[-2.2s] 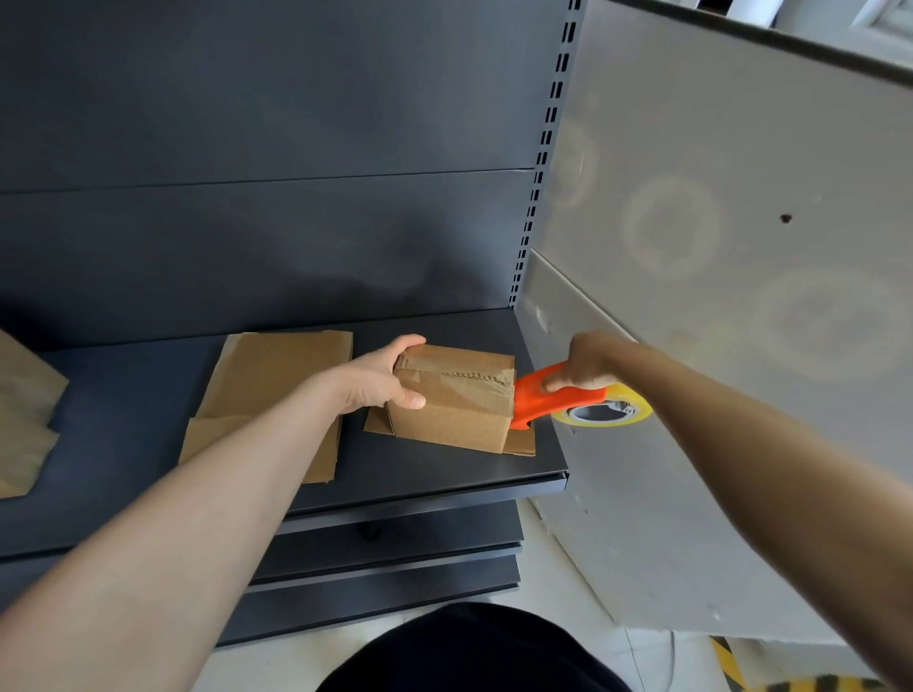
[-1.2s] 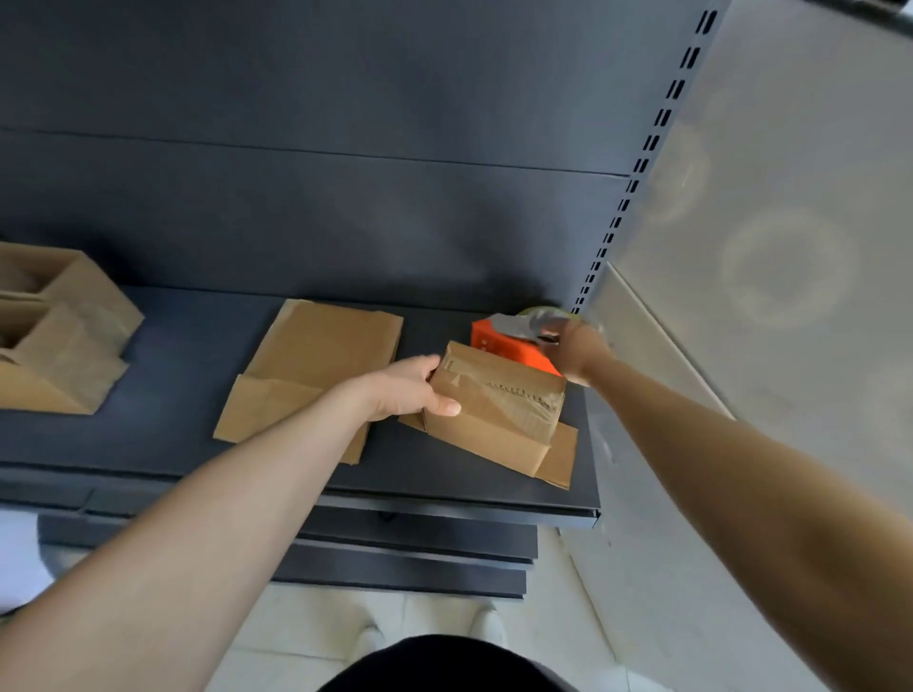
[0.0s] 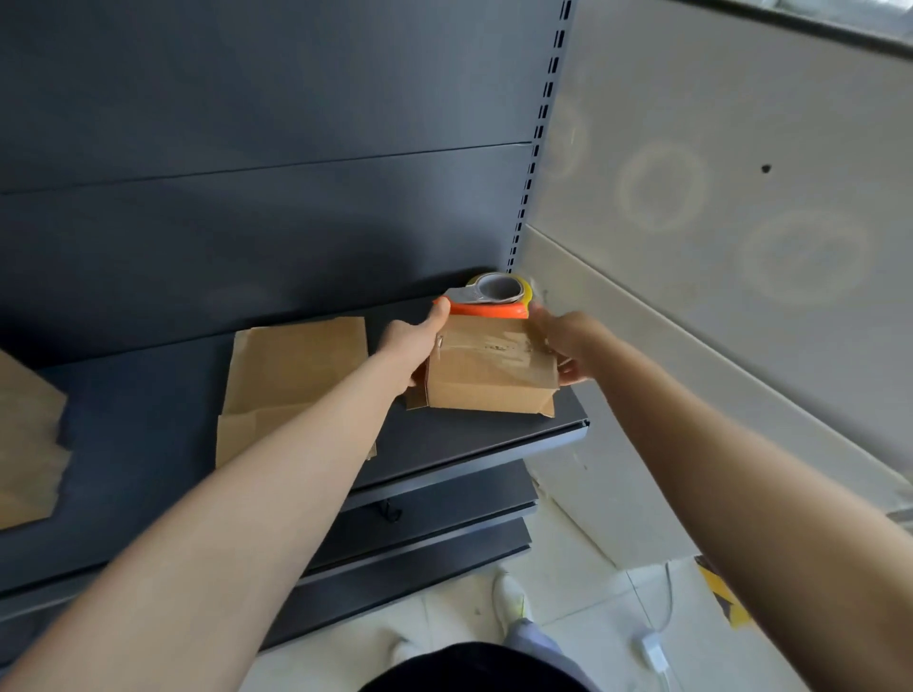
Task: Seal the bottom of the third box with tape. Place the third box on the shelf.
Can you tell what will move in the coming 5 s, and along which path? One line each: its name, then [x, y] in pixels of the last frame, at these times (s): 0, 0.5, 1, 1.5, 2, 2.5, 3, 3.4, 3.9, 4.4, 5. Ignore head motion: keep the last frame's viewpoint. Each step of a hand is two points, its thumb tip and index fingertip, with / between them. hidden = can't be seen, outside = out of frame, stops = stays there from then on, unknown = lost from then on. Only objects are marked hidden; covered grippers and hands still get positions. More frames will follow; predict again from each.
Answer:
small brown cardboard box (third box): [489, 367] [437, 292] [287, 315] [116, 354] [104, 353] [58, 354] [50, 357] [37, 357] outside stops
small foldable brown cardboard box (fourth box): [294, 388] [294, 388] [294, 388] [294, 388] [294, 388] [294, 388] [294, 388] [294, 388] [294, 388] [294, 388] [341, 370]
small open brown cardboard box: [23, 471] [23, 471] [23, 471] [23, 471] [23, 471] [23, 471] outside outside outside outside outside
left hand: [448, 295]/[424, 333] [374, 321]/[382, 286] [205, 292]/[179, 325] [4, 363]/[2, 367] [4, 348]/outside outside outside outside outside [190, 376]/[193, 371] [286, 381]/[276, 379]
right hand: [526, 297]/[534, 345] [494, 219]/[491, 277] [325, 241]/[330, 284] [108, 306]/[175, 316] [98, 333]/[146, 347] [52, 341]/[107, 343] [58, 337]/[102, 335] [28, 343]/[83, 341] outside/[46, 346] [289, 332]/[298, 338] [364, 353]/[371, 346]

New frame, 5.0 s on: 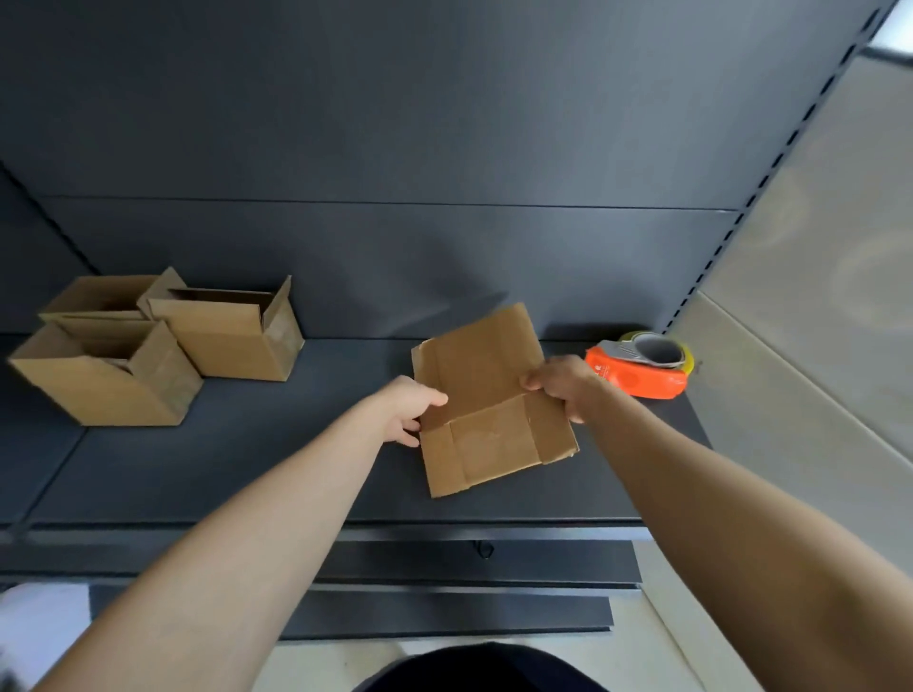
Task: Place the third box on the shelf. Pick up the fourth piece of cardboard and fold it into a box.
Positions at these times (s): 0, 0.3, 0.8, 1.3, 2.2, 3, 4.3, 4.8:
small foldable brown cardboard box (fourth box): [491, 401] [513, 371] [523, 396] [527, 395] [545, 386] [551, 389] [546, 401] [548, 405]
left hand: [446, 401]/[431, 395] [474, 277]/[421, 274] [482, 321]/[447, 324] [492, 328]/[459, 326] [484, 339]/[485, 345] [523, 362]/[491, 340] [524, 391]/[501, 352] [532, 396]/[505, 355]
right hand: [520, 391]/[525, 384] [539, 333]/[520, 333] [574, 332]/[605, 352] [561, 338]/[592, 349] [592, 310]/[586, 327] [563, 332]/[577, 344] [611, 360]/[588, 353] [569, 377]/[574, 363]

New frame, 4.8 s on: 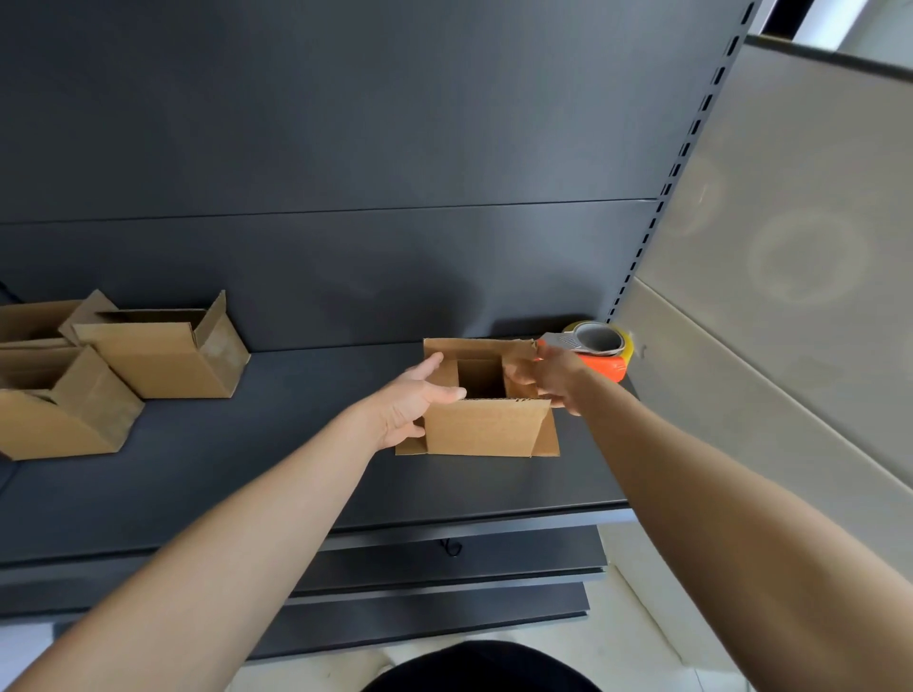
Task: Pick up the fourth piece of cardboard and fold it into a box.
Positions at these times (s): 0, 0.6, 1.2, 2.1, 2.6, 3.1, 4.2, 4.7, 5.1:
orange tape dispenser with yellow roll: [588, 351] [588, 351] [588, 351] [588, 354] [576, 318] [527, 346] [503, 353] [485, 357] [484, 356]
small foldable brown cardboard box (fourth box): [485, 401] [482, 400] [482, 406] [495, 407] [491, 409] [475, 414] stops
left hand: [467, 394]/[444, 355] [467, 390]/[439, 354] [471, 392]/[464, 377] [471, 396]/[469, 384] [475, 395]/[470, 382] [430, 307]/[466, 347] [399, 356]/[405, 366] [428, 375]/[421, 393] [432, 389]/[426, 408]
right hand: [506, 372]/[512, 357] [526, 345]/[517, 359] [513, 381]/[508, 364] [593, 373]/[586, 345] [566, 266]/[550, 307] [522, 296]/[532, 330] [492, 317]/[512, 336] [469, 321]/[499, 340] [468, 318]/[494, 338]

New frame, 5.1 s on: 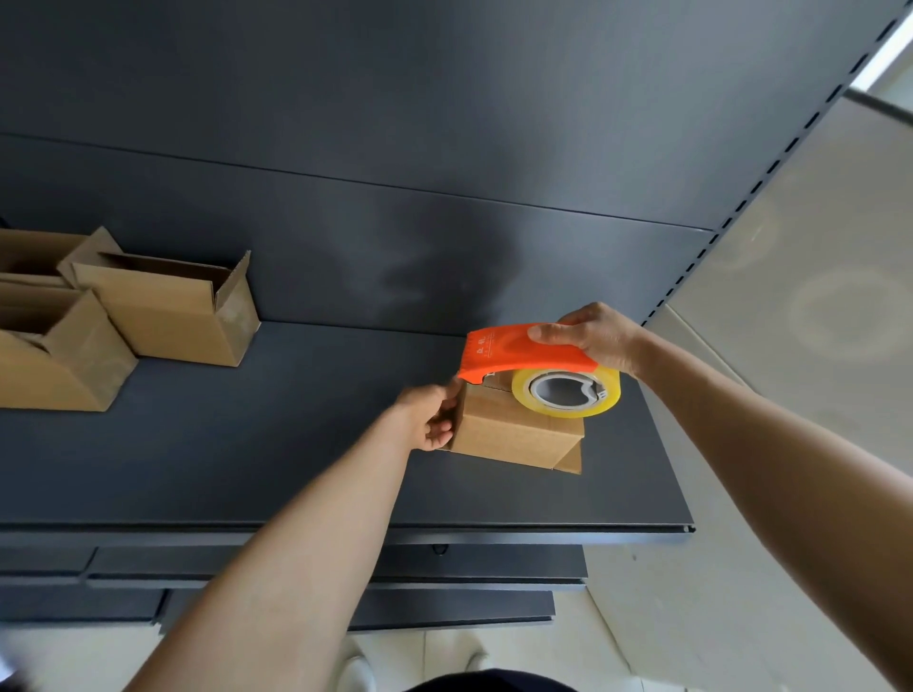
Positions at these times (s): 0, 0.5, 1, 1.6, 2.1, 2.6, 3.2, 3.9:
orange tape dispenser with yellow roll: [546, 370] [546, 369] [545, 368] [619, 381] [753, 426] [681, 432] [633, 398] [632, 385]
small foldable brown cardboard box (fourth box): [515, 424] [515, 426] [521, 428] [540, 426] [554, 425] [556, 424] [553, 420] [544, 417]
left hand: [462, 389]/[454, 408] [454, 415]/[434, 413] [509, 415]/[487, 373] [507, 413]/[500, 353] [509, 412]/[506, 354] [509, 411]/[506, 353] [511, 412]/[507, 352] [510, 410]/[482, 365]
right hand: [525, 325]/[543, 348] [527, 320]/[545, 346] [525, 321]/[545, 346] [605, 345]/[615, 356] [739, 397]/[751, 407] [662, 406]/[694, 419] [623, 388]/[645, 396] [582, 380]/[598, 403]

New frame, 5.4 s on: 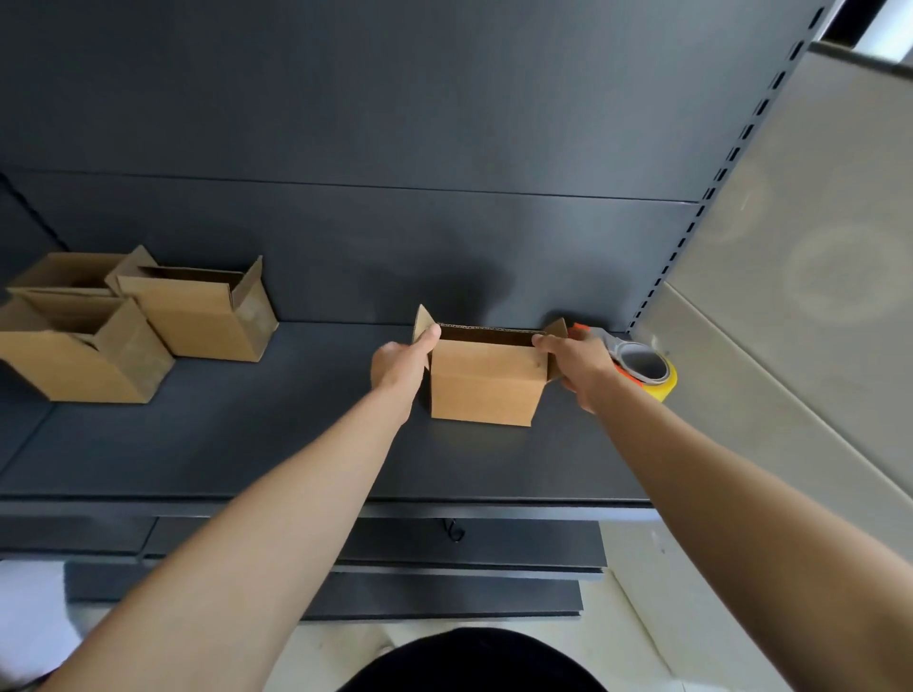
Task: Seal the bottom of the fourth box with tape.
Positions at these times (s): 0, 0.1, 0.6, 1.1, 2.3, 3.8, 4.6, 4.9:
small foldable brown cardboard box (fourth box): [488, 375] [488, 374] [471, 364] [296, 358] [170, 354] stops
left hand: [435, 326]/[424, 354] [441, 321]/[427, 346] [426, 343]/[414, 340] [235, 341]/[226, 343] [79, 264]/[61, 227] unknown
right hand: [532, 338]/[548, 335] [525, 336]/[551, 324] [510, 312]/[530, 338] [337, 283]/[364, 325] [122, 256]/[134, 204] unknown

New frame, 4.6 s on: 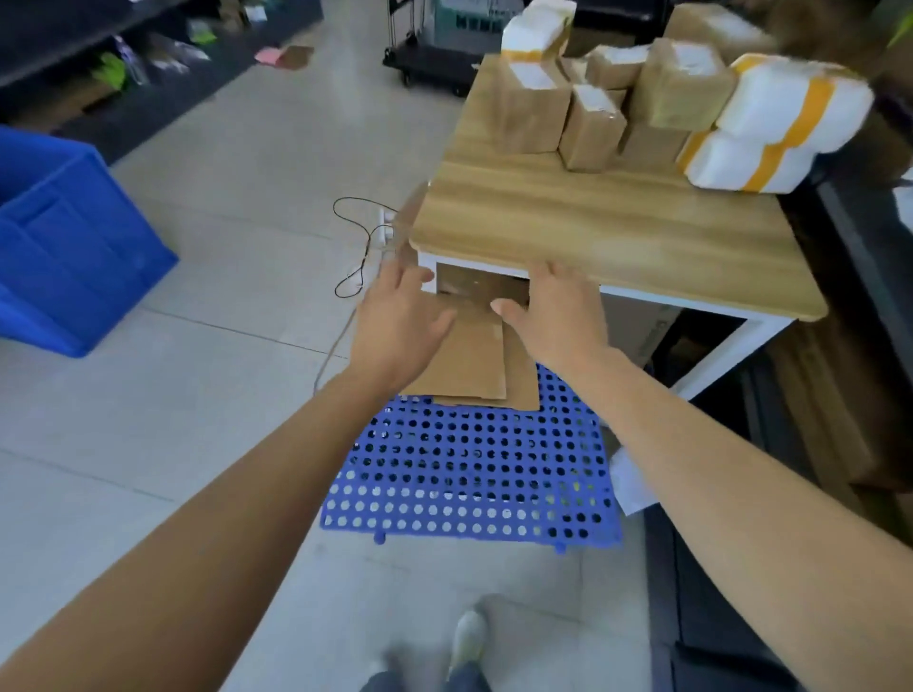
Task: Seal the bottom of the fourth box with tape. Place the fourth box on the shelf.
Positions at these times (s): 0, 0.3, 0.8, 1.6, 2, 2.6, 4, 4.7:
flattened cardboard box with tape remnants: [456, 352] [456, 352] [454, 349] [513, 297] [734, 261] hidden hidden hidden
flattened brown cardboard box: [519, 375] [519, 375] [516, 360] [585, 339] [866, 387] hidden hidden hidden
left hand: [453, 307]/[428, 274] [438, 341]/[419, 319] [429, 364]/[402, 362] [464, 291]/[453, 290] [637, 243]/[636, 231] unknown
right hand: [495, 293]/[532, 263] [492, 335]/[518, 311] [507, 370]/[536, 370] [611, 325]/[612, 321] outside unknown

